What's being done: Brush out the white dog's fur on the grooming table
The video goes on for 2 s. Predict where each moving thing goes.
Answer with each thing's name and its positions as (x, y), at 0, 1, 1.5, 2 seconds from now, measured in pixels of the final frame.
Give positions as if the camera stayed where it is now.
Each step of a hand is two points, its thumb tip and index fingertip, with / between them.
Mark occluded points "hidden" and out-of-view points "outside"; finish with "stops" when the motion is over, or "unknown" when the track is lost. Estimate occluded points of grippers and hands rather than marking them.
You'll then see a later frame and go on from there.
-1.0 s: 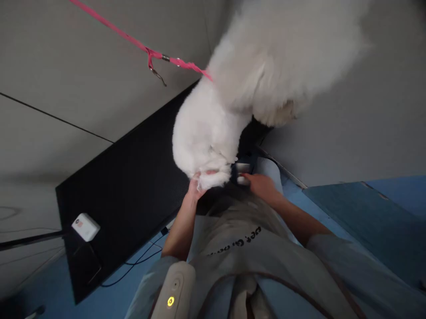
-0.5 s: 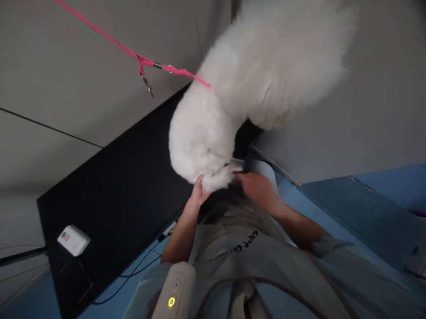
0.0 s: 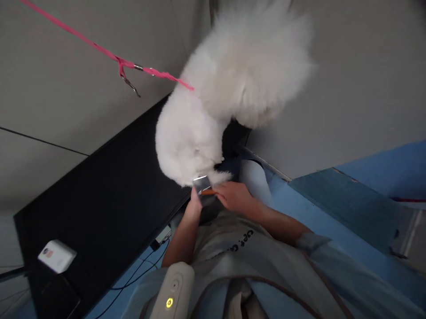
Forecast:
slicker brush with orange handle: (203, 185) (220, 180) (202, 198) (187, 170)
left hand: (201, 177)/(211, 175) (206, 182)/(217, 180) (206, 206)/(204, 207) (200, 201)/(200, 202)
right hand: (225, 190)/(220, 189) (237, 182)/(234, 183) (200, 212)/(202, 214) (192, 193)/(193, 198)

